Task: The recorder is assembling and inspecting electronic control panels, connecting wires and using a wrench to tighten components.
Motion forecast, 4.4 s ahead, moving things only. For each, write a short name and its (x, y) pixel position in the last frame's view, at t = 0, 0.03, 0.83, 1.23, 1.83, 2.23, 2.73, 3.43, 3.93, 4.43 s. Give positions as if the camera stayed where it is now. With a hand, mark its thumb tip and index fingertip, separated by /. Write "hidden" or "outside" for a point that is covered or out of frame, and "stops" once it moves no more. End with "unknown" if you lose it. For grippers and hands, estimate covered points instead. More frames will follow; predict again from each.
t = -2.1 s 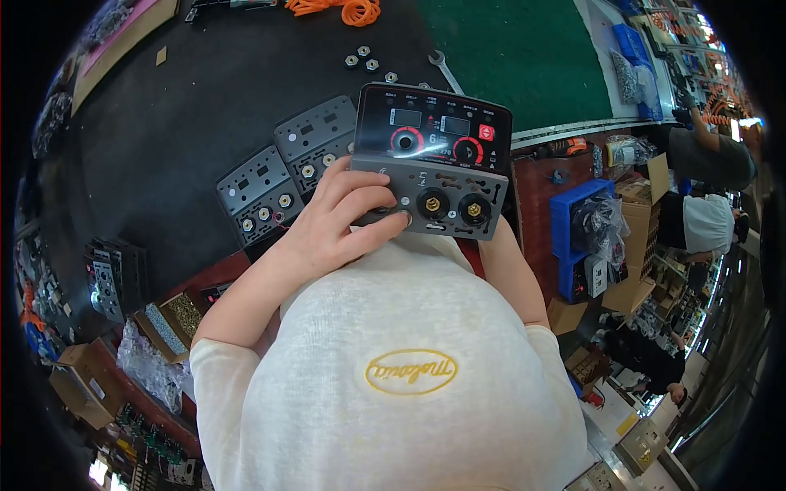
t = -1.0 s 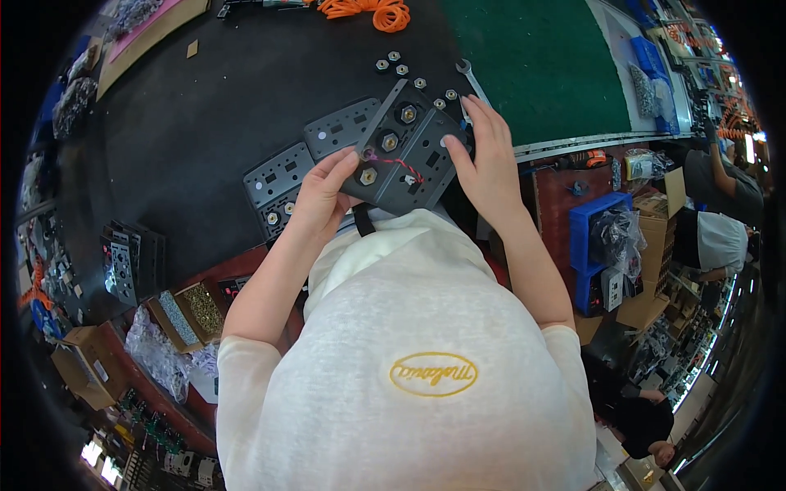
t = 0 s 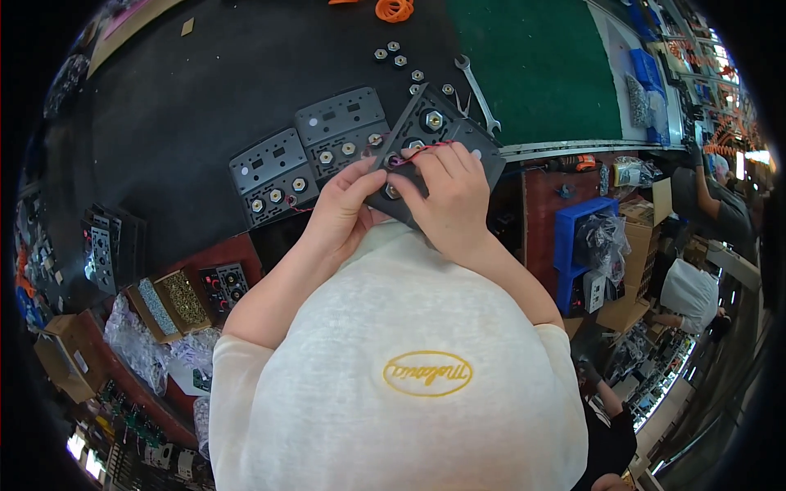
dark gray control panel with wired socket: (436, 157) (438, 157) (446, 174) (448, 176) (447, 174) (445, 179) (433, 171) (435, 176) (434, 173) (431, 166)
thin metal ring nut: hidden hidden (405, 170) (407, 171) (406, 171) (418, 174) (495, 148) (527, 156) (491, 178) (465, 180)
left hand: (379, 171)/(390, 157) (382, 172)/(392, 158) (390, 179)/(402, 166) (392, 179)/(404, 167) (393, 181)/(403, 166) (394, 182)/(404, 167) (379, 174)/(390, 163) (378, 175)/(389, 166) (381, 172)/(392, 164) (377, 174)/(385, 161)
right hand: (399, 180)/(408, 166) (399, 177)/(409, 163) (406, 181)/(410, 165) (408, 180)/(412, 165) (411, 183)/(420, 164) (422, 183)/(430, 167) (481, 159)/(495, 136) (544, 159)/(521, 144) (506, 173)/(487, 168) (470, 181)/(464, 169)

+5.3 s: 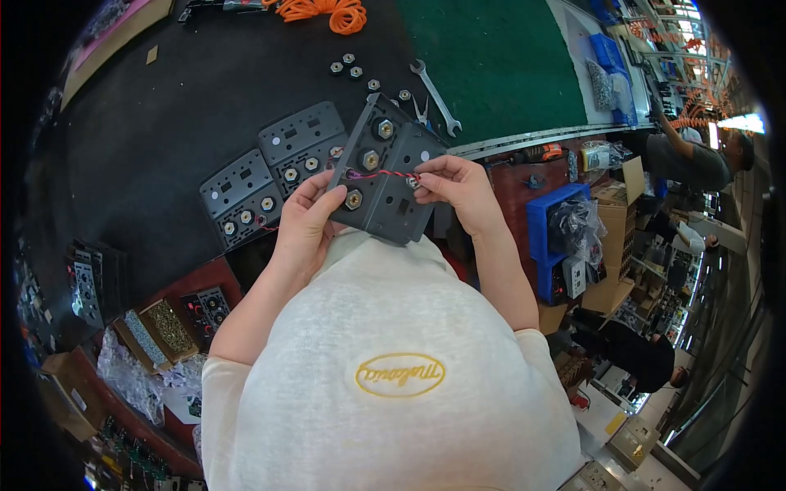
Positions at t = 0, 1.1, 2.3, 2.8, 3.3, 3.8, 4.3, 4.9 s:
dark gray control panel with wired socket: (387, 169) (388, 171) (412, 194) (413, 196) (424, 200) (437, 208) (441, 210) (443, 211)
thin metal ring nut: (414, 182) (422, 158) (369, 189) (372, 189) (385, 195) (399, 199) (408, 199) (409, 199)
left hand: (341, 187)/(344, 173) (343, 184)/(347, 173) (360, 195)/(371, 185) (363, 197)/(374, 187) (377, 204)/(382, 190) (390, 208)/(394, 194) (397, 206)/(401, 195) (398, 206)/(402, 197)
right hand: (422, 176)/(416, 170) (425, 157)/(425, 146) (384, 199)/(377, 178) (382, 199)/(383, 181) (390, 203)/(393, 186) (408, 207)/(411, 193) (441, 212)/(430, 196) (442, 215)/(430, 200)

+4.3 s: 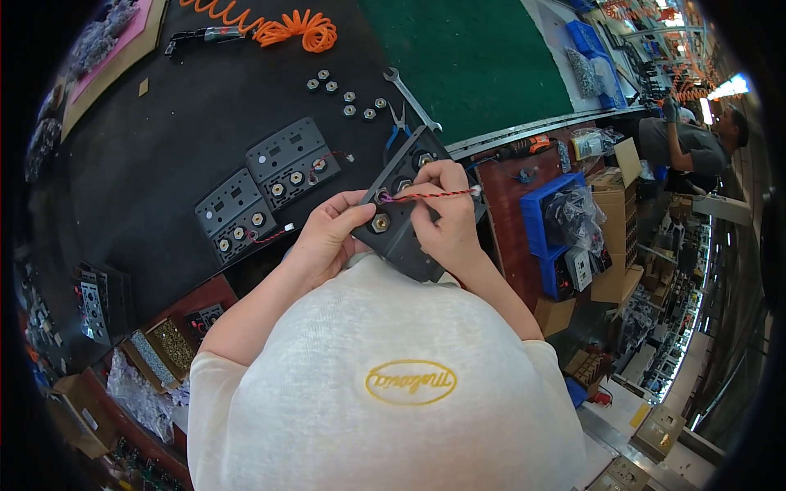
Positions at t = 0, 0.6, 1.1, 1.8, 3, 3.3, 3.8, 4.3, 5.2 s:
dark gray control panel with wired socket: (416, 205) (419, 206) (418, 205) (412, 200) (412, 197) (410, 196) (407, 198) (404, 198) (395, 191)
left hand: (371, 205)/(377, 195) (373, 205)/(378, 197) (371, 204)/(377, 197) (366, 199)/(372, 193) (351, 202)/(360, 194) (347, 196)/(356, 189) (346, 197)/(354, 187) (343, 198)/(351, 186) (330, 196)/(329, 189)
right hand: (416, 207)/(402, 191) (418, 210)/(404, 195) (409, 209)/(398, 195) (406, 202)/(395, 186) (367, 203)/(378, 188) (365, 199)/(379, 184) (363, 199)/(376, 186) (362, 200)/(373, 188) (359, 196)/(368, 185)

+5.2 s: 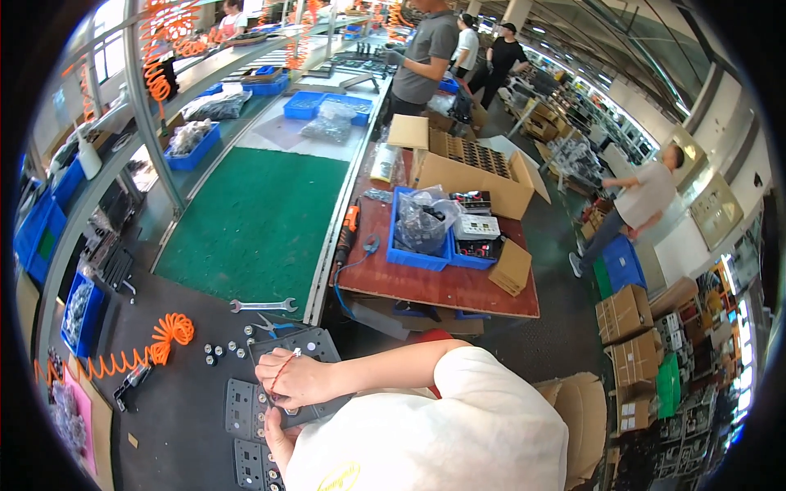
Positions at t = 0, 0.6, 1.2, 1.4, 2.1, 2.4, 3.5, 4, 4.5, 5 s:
dark gray control panel with wired socket: (298, 372) (302, 369) (305, 372) (302, 370) (297, 367) (294, 365) (292, 364) (292, 359) (290, 361) (284, 360)
left hand: (275, 412)/(278, 406) (274, 411)/(278, 404) (279, 411)/(280, 402) (277, 405)/(275, 394) (273, 404)/(268, 391) (270, 402)/(265, 388) (276, 401)/(266, 393) (271, 398)/(265, 389) stops

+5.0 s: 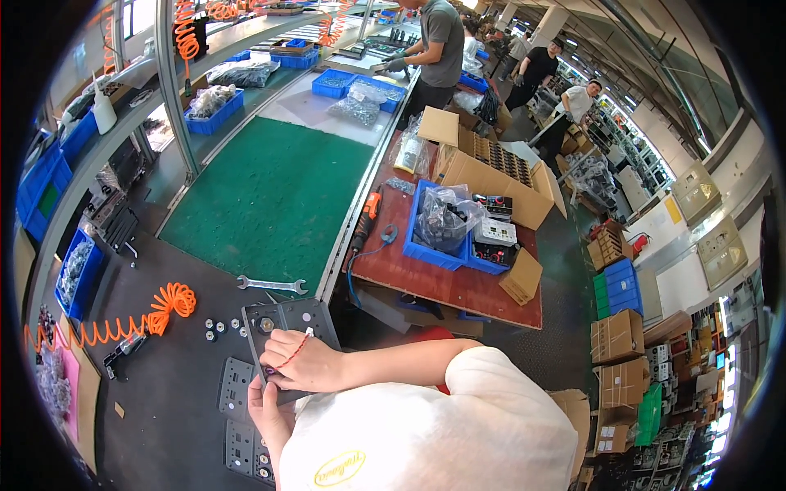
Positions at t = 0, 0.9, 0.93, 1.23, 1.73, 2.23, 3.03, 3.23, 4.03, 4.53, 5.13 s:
dark gray control panel with wired socket: (293, 347) (300, 350) (299, 350) (294, 347) (293, 346) (298, 349) (294, 344) (293, 347) (276, 361) stops
left hand: (270, 384)/(264, 373) (274, 386)/(266, 375) (274, 386)/(266, 375) (270, 384)/(264, 372) (270, 385)/(263, 373) (276, 385)/(268, 374) (275, 383)/(266, 371) (272, 384)/(264, 372) (301, 412)/(288, 394) (300, 405)/(277, 393) (292, 404)/(285, 395)
right hand: (276, 379)/(276, 365) (283, 378)/(281, 367) (282, 378)/(281, 367) (276, 378)/(277, 364) (277, 378)/(277, 365) (284, 377)/(286, 365) (279, 379)/(280, 366) (275, 380)/(277, 365) (304, 328)/(298, 336) (312, 342)/(301, 341) (311, 342)/(299, 341)

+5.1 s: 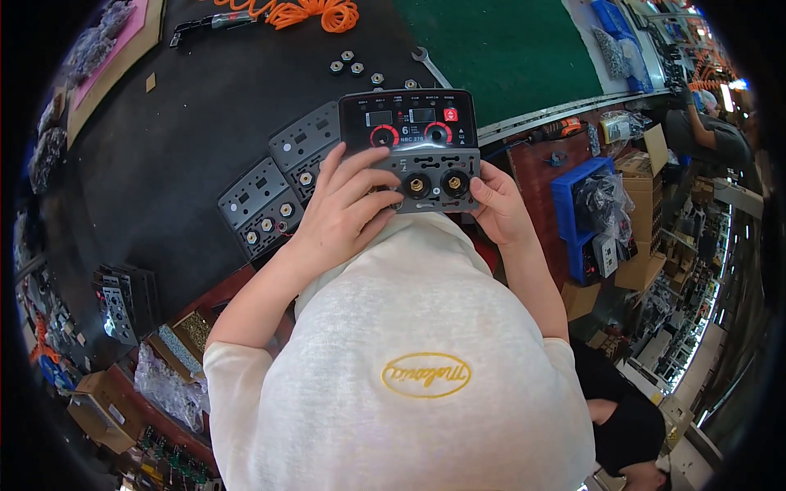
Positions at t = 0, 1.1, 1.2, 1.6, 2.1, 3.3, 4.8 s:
dark gray control panel with wired socket: (410, 152) (409, 162) (410, 159) (417, 165) (431, 181) (429, 171) (428, 164)
left hand: (385, 213)/(395, 199) (389, 233)/(396, 220) (388, 230)/(396, 217) (385, 202)/(383, 172) (377, 200)/(384, 186) (380, 203)/(385, 187) (376, 197)/(379, 181)
right hand: (474, 179)/(455, 162) (479, 180)/(456, 170) (479, 176)/(456, 166) (496, 118)/(461, 135) (408, 201)/(398, 185) (399, 204)/(397, 187) (394, 200)/(396, 183)

